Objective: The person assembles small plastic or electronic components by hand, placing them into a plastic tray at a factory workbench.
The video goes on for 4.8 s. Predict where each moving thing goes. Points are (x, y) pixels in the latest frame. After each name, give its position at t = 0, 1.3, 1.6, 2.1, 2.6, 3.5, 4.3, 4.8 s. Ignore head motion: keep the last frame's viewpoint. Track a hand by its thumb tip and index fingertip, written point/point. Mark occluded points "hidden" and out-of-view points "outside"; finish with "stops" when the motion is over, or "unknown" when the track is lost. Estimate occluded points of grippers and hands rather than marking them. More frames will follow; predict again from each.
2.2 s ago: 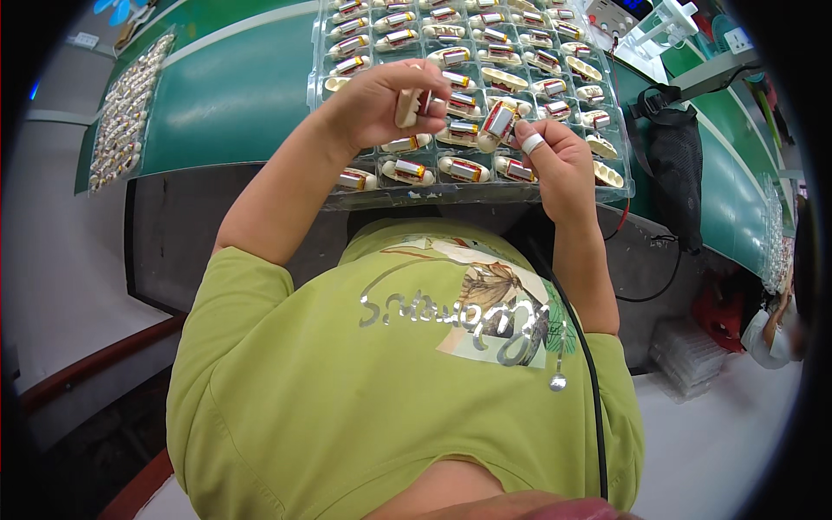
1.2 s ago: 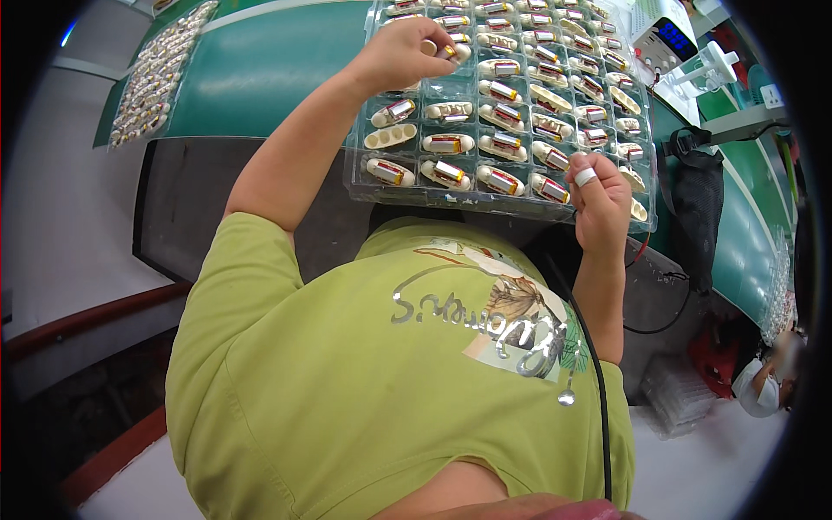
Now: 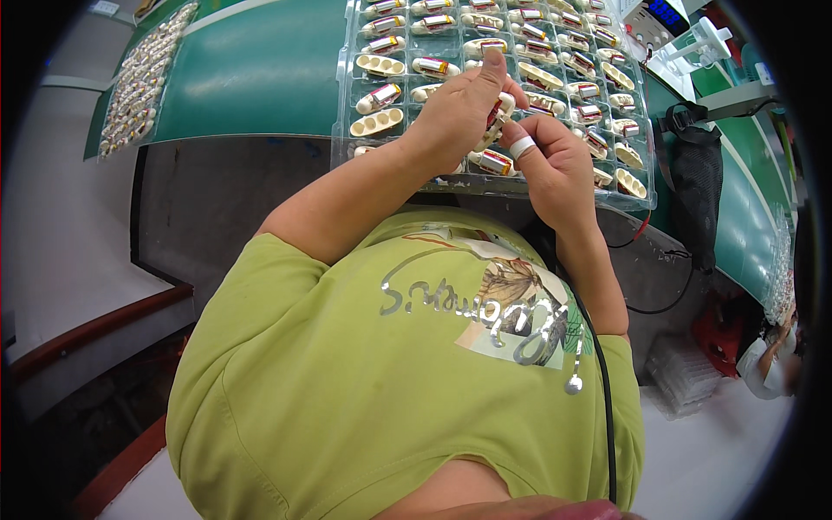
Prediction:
cream oval battery module: (497, 117) (541, 116) (538, 112) (518, 122) (443, 21) (434, 42) stops
cream oval battery module: (434, 23) (439, 0) (464, 61) (507, 112) (503, 111) (497, 108) (563, 111) (557, 101)
cream oval battery module: (433, 5) (433, 5) (433, 5) (433, 5) (433, 5) (433, 5) (436, 2) (463, 21)
thin test cable with plug: (504, 125) (558, 140) (552, 127) (530, 125) (547, 129) (508, 116) (581, 137) (567, 116)
left hand: (490, 52)/(518, 107) (442, 10)/(419, 14) (460, 46)/(473, 37) (515, 141)/(543, 113) (434, 36)/(431, 19) (518, 49)/(540, 87) (426, 8)/outside (463, 10)/(464, 6)
right hand: (508, 128)/(508, 145) (551, 138)/(562, 136) (556, 122)/(547, 135) (523, 134)/(523, 149) (554, 126)/(553, 150) (509, 122)/(508, 133) (570, 133)/(580, 127) (571, 119)/(558, 129)

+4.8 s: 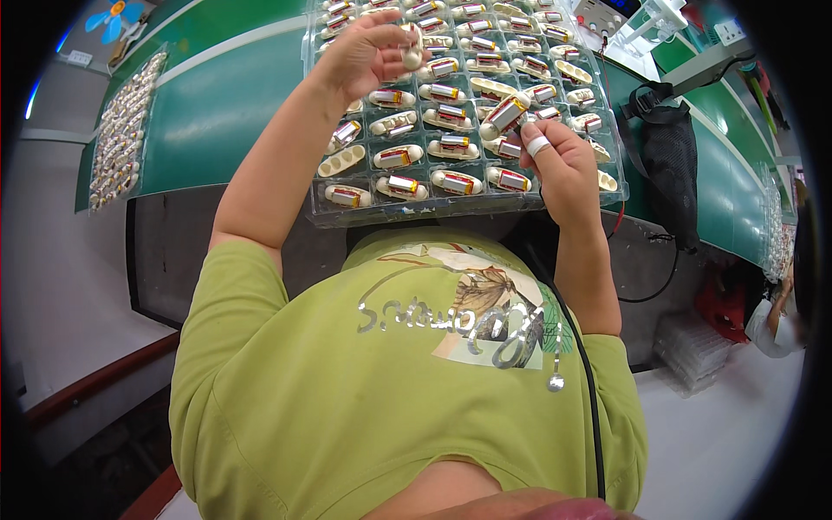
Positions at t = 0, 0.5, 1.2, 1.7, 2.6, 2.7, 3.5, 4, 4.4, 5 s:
cream oval battery module: (504, 116) (472, 125) (390, 50) stops
cream oval battery module: (411, 47) (452, 124) (449, 117) (447, 113) (468, 120) (497, 108) (452, 37) (427, 4) (429, 27) (425, 45)
cream oval battery module: (376, 15) (376, 15) (376, 15) (376, 15) (376, 15) (377, 12) outside (381, 36) (405, 37) (405, 58)
thin test cable with plug: (521, 126) (489, 127) (502, 134) (465, 122) (493, 121) (517, 130) (748, 210) (460, 22) (450, 38) (440, 50)
left hand: (409, 37)/(411, 31) (474, 148)/(489, 119) (386, 54)/(387, 36) (466, 48)/(491, 82) (496, 68)/(492, 86) (417, 20)/(411, 16) outside (393, 0)/(394, 8) (427, 43)/(430, 7) (435, 64)/(439, 42)
right hand: (525, 129)/(515, 140) (480, 141)/(484, 153) (504, 135)/(502, 155) (469, 126)/(470, 133) (492, 132)/(490, 138) (515, 134)/(516, 136) unknown

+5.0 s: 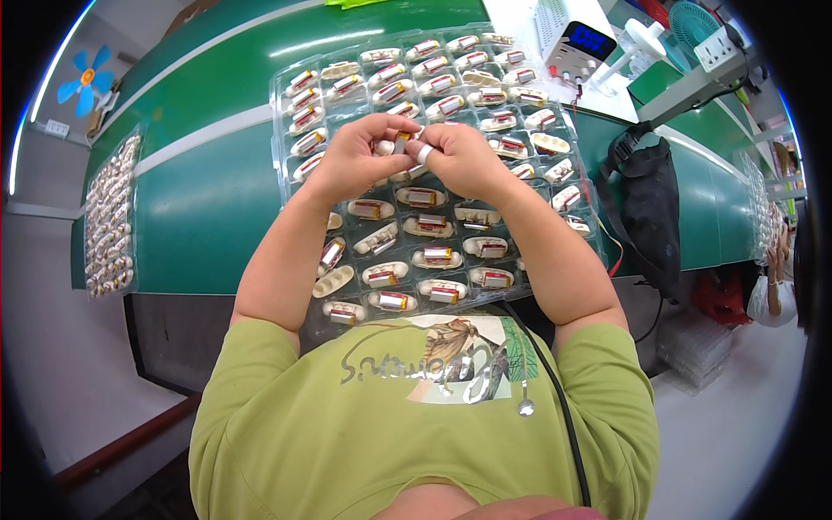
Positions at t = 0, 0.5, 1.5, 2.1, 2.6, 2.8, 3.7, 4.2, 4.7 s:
cream oval battery module: (403, 142) (358, 105) (345, 131) stops
cream oval battery module: (383, 147) (345, 106) (397, 143) (413, 123) (417, 121) (420, 109) (404, 121) (358, 94) (349, 103)
cream oval battery module: (345, 87) (345, 87) (345, 87) (346, 65) (347, 46) (370, 112) (386, 123) (396, 128) (406, 132)
thin test cable with plug: (419, 136) (443, 111) (412, 139) (430, 123) (448, 129) (436, 120) (423, 131) (453, 109) (422, 129)
left hand: (415, 159)/(417, 129) (359, 117)/(352, 98) (386, 91)/(422, 106) (395, 66)/(390, 76) (352, 60)/(340, 60) (365, 96)/(372, 78) (407, 138)/(403, 104) (354, 109)/(351, 92) (401, 78)/(437, 101)
right hand: (415, 146)/(419, 150) (439, 113)/(445, 131) (410, 146)/(414, 151) (426, 127)/(430, 142) (433, 133)/(441, 125) (431, 127)/(440, 127) (427, 136)/(430, 141) (449, 109)/(448, 123) (421, 136)/(424, 142)

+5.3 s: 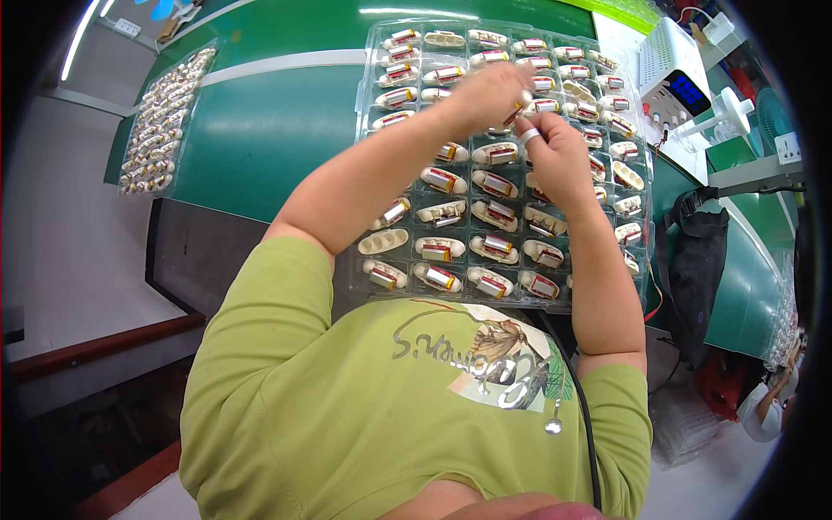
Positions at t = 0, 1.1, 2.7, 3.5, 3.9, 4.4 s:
cream oval battery module: (517, 107) (526, 100) (451, 48) (449, 56) stops
cream oval battery module: (445, 39) (475, 63) hidden (504, 117) (512, 111) (526, 102)
thin test cable with plug: (523, 120) (541, 109) (543, 111) (514, 122) (527, 121) (547, 120)
left hand: (533, 83)/(528, 91) (466, 50)/(475, 50) (452, 58)/(446, 45) (510, 65)/(536, 99) (530, 73)/(527, 88) (401, 35)/(395, 28)
right hand: (518, 125)/(522, 133) (543, 107)/(534, 123) (540, 111)/(533, 126) (511, 126)/(511, 137) (520, 129)/(523, 142) (536, 119)/(544, 118)

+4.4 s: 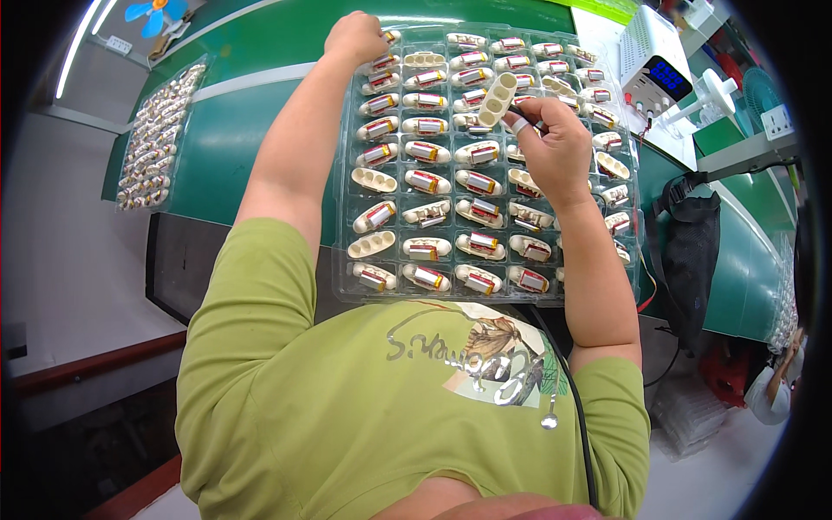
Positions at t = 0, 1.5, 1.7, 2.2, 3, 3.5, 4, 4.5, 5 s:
cream oval battery module: (498, 99) (428, 35) (419, 41) stops
cream oval battery module: (389, 38) hidden (449, 83) (481, 116) (487, 104) (493, 109) (485, 124) (389, 26) (381, 44)
cream oval battery module: (382, 64) (382, 64) (382, 64) (382, 64) (384, 60) (457, 97) (467, 123) (454, 107) (442, 93)
thin test cable with plug: (523, 114) (520, 106) (507, 109) (495, 116) (520, 120) (511, 113) (492, 123) (517, 108) (497, 115)
left hand: (378, 44)/(372, 37) (433, 39)/(429, 28) (454, 34)/(477, 56) (489, 67)/(516, 95) (373, 63)/(372, 55) (456, 98)/(474, 71) (485, 145)/(493, 123) (396, 39)/(388, 25) (453, 45)/(472, 65)
right hand: (511, 115)/(519, 113) (519, 104)/(515, 126) (502, 113)/(503, 130) (493, 121)/(493, 132) (509, 118)/(513, 112) (512, 107)/(508, 127) (489, 129)/(488, 136) (518, 106)/(513, 119) (495, 117)/(501, 136)

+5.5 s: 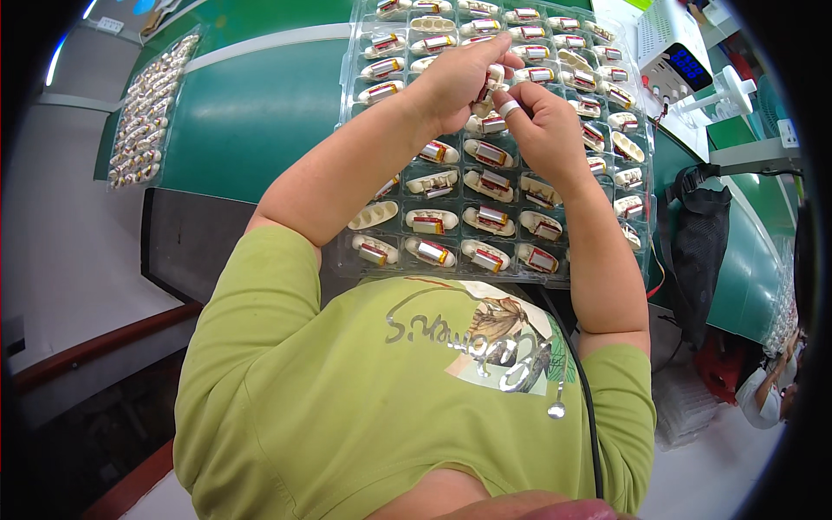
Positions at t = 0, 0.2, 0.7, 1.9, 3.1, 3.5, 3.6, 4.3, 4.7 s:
cream oval battery module: (489, 90) (494, 83) (507, 64) (504, 99) (385, 27) stops
cream oval battery module: (385, 45) (385, 45) (382, 41) (486, 94) (476, 101) (486, 94) (490, 92) (514, 73) (511, 72)
cream oval battery module: (382, 68) (382, 68) (382, 68) (382, 68) (382, 68) (382, 68) (382, 68) (387, 67) (449, 65)
thin test cable with plug: (502, 92) (511, 90) (536, 84) (519, 100) (491, 101) (505, 99) (510, 99) (542, 91) (527, 80)
left hand: (499, 39)/(519, 66) (530, 65)/(533, 82) (384, 45)/(381, 36) (501, 113)/(513, 87) (493, 41)/(514, 71) (534, 81)/(522, 104) (478, 25)/(473, 30) (383, 71)/(379, 63) (432, 54)/(450, 37)
right hand: (497, 98)/(505, 109) (501, 105)/(506, 110) (527, 83)/(534, 80) (511, 103)/(516, 115) (490, 108)/(492, 115) (493, 123)/(495, 123) (504, 104)/(509, 113) (528, 89)/(538, 83) (530, 79)/(522, 89)

